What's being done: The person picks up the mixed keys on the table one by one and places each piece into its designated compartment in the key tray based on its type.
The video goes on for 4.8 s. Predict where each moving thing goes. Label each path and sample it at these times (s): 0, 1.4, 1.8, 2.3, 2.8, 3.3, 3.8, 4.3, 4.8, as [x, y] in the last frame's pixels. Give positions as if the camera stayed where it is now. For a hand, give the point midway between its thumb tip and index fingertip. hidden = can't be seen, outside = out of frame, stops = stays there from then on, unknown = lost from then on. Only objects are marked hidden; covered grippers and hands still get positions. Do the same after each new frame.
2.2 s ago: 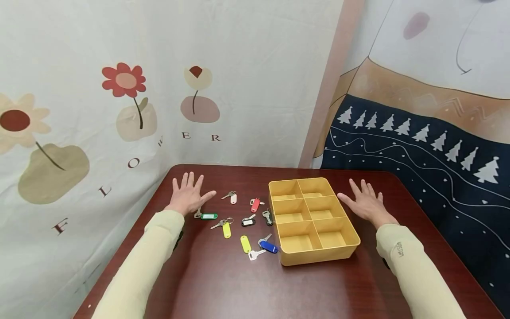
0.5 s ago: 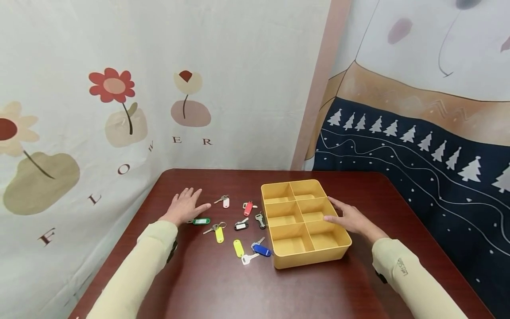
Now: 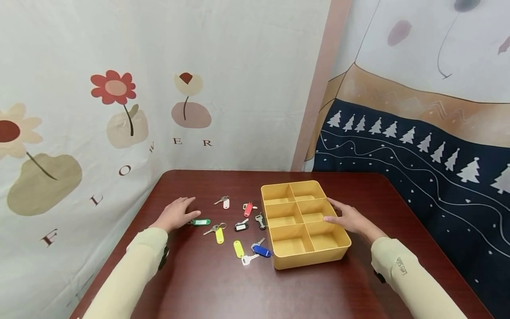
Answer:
key with green tag: [199, 222] [199, 222] [199, 221] [201, 216] [212, 202] [231, 189] [251, 183] [269, 185] [278, 189]
left hand: [189, 206] [184, 224] [184, 222] [188, 210] [202, 199] [222, 186] [243, 180] [261, 178] [271, 183]

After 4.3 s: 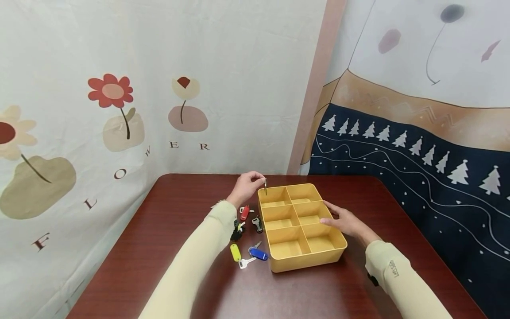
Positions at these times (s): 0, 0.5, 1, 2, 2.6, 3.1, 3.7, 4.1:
key with green tag: [265, 188] [275, 192] hidden hidden hidden hidden hidden hidden
left hand: [258, 181] [268, 186] [267, 186] [240, 179] [228, 182] [223, 187] [215, 194] [215, 197]

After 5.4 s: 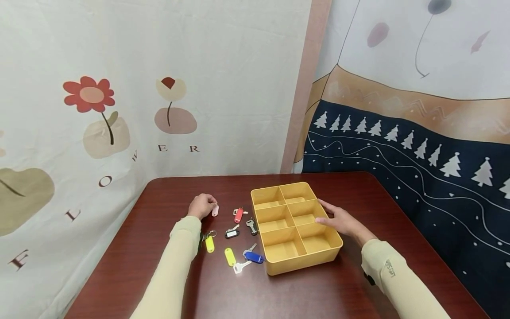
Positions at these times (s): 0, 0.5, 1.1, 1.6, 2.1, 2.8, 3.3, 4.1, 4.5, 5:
key with pale pink tag: [215, 210] [215, 204] [224, 189] [237, 183] [252, 179] [281, 177] [296, 187] [294, 201] stops
left hand: [208, 205] [208, 199] [216, 186] [230, 178] [246, 173] [275, 172] [291, 179] [288, 181] [276, 177] [260, 173]

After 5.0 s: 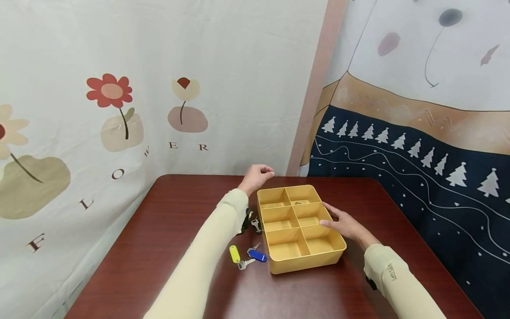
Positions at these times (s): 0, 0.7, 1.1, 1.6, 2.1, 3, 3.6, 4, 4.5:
left hand: [267, 173] [245, 177] [237, 183] [236, 191] [239, 199] [240, 207] [241, 209] [239, 209] [234, 203]

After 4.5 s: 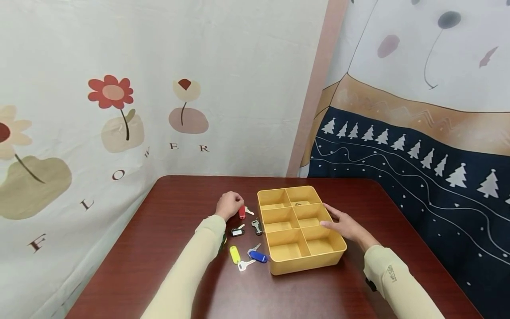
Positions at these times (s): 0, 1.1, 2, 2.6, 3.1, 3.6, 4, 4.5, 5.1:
key with red tag: [243, 211] [255, 191] [276, 208] [271, 227] stops
left hand: [234, 204] [250, 182] [273, 200] [266, 195] [255, 194] [239, 203] [224, 210] [210, 222] [206, 231]

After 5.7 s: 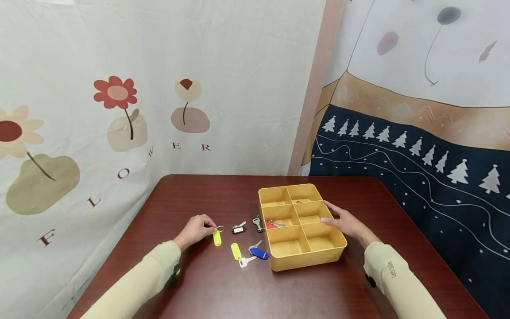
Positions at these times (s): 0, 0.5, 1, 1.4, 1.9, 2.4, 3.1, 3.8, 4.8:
key with yellow tag: [217, 237] [216, 236] [220, 229] [225, 214] [237, 203] [251, 196] [283, 195] [303, 198] [307, 221]
left hand: [208, 231] [208, 229] [212, 221] [216, 209] [228, 200] [243, 190] [276, 189] [298, 192] [302, 197]

